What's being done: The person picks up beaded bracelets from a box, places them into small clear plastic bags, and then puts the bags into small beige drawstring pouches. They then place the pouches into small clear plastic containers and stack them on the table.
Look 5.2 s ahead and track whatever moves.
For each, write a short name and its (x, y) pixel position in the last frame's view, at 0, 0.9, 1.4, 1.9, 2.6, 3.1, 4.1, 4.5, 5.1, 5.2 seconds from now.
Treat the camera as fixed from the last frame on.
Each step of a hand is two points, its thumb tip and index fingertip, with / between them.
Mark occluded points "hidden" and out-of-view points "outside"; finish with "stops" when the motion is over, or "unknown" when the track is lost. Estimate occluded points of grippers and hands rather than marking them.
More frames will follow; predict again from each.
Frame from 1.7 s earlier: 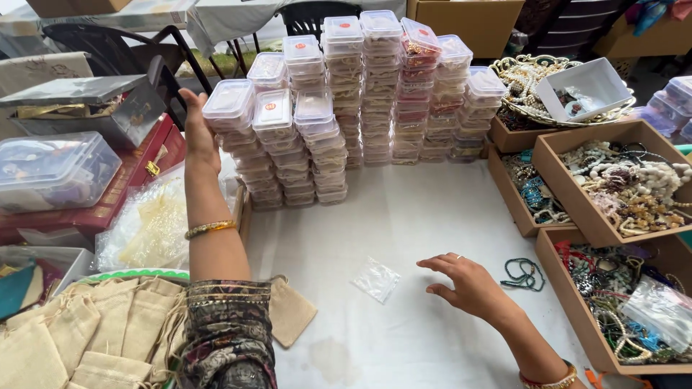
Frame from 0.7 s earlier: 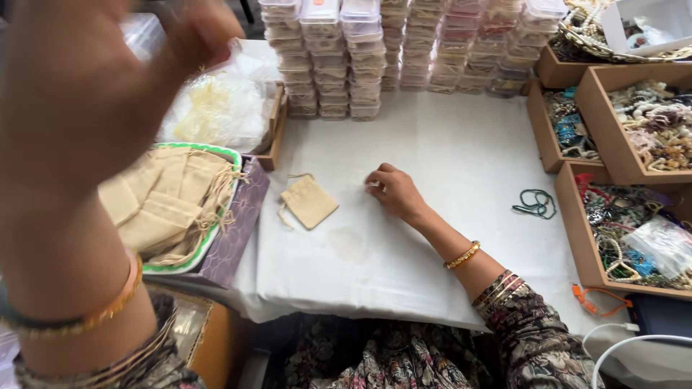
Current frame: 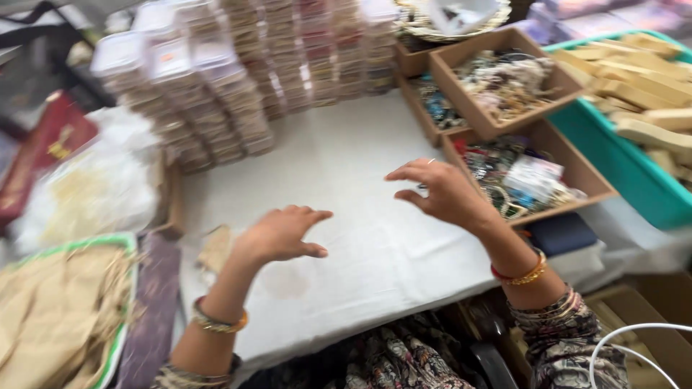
small clear plastic bag: hidden (255, 240) (255, 240) (255, 240) (255, 240) (255, 240) (255, 240) (263, 239) (270, 211) (281, 204)
pale pink beaded bracelet: hidden (510, 102) (458, 105) (322, 203) (345, 198) (337, 204) (344, 204) (342, 195) stops
left hand: (326, 256)/(331, 210) (385, 245)/(389, 213) (373, 213)/(380, 197) (308, 182)/(330, 183) (316, 176)/(327, 167) (314, 185)/(342, 189) (325, 178)/(339, 167) (265, 258)/(270, 210) (285, 212)/(283, 209) (298, 203)/(295, 201)
right hand: (397, 197)/(389, 180) (520, 90)/(515, 88) (471, 79)/(472, 73) (336, 188)/(333, 174) (356, 179)/(337, 184) (343, 184)/(334, 170) (351, 185)/(334, 190) (344, 195)/(337, 186) (337, 201)/(329, 191) (336, 200)/(329, 193)

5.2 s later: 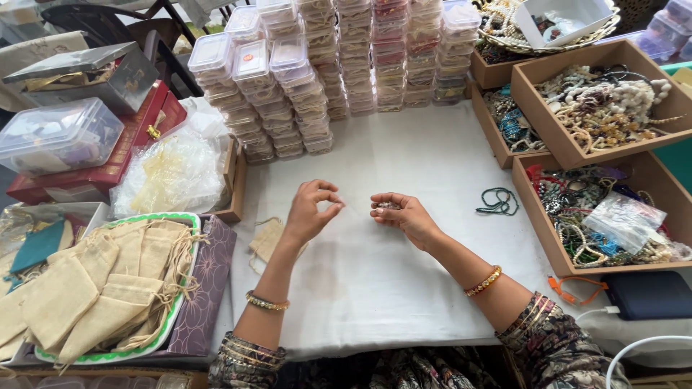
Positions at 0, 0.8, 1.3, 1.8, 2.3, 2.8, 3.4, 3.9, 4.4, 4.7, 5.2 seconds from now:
small clear plastic bag: (324, 205) (376, 219) (372, 227) (372, 223) (365, 214) (354, 213) (352, 213) (354, 213) (355, 215) (340, 211) (348, 223)
pale pink beaded bracelet: (387, 205) (397, 211) (401, 208) (405, 205) (368, 206) (357, 210) (353, 214) (355, 215) (356, 217) (344, 217) (348, 229)
left hand: (341, 207)/(339, 205) (382, 231)/(376, 210) (390, 244)/(390, 200) (394, 238)/(387, 188) (391, 228)/(375, 179) (384, 218)/(362, 168) (381, 219)/(358, 166) (380, 224)/(360, 167) (375, 219)/(357, 167) (350, 200)/(340, 163) (346, 201)/(349, 169)
right hand: (379, 208)/(372, 199) (383, 221)/(383, 217) (381, 230)/(370, 225) (393, 212)/(389, 198) (365, 210)/(357, 198) (359, 207)/(350, 195) (363, 215)/(347, 204) (362, 211)/(346, 199) (369, 213)/(350, 193) (356, 206)/(357, 174) (354, 212)/(356, 206)

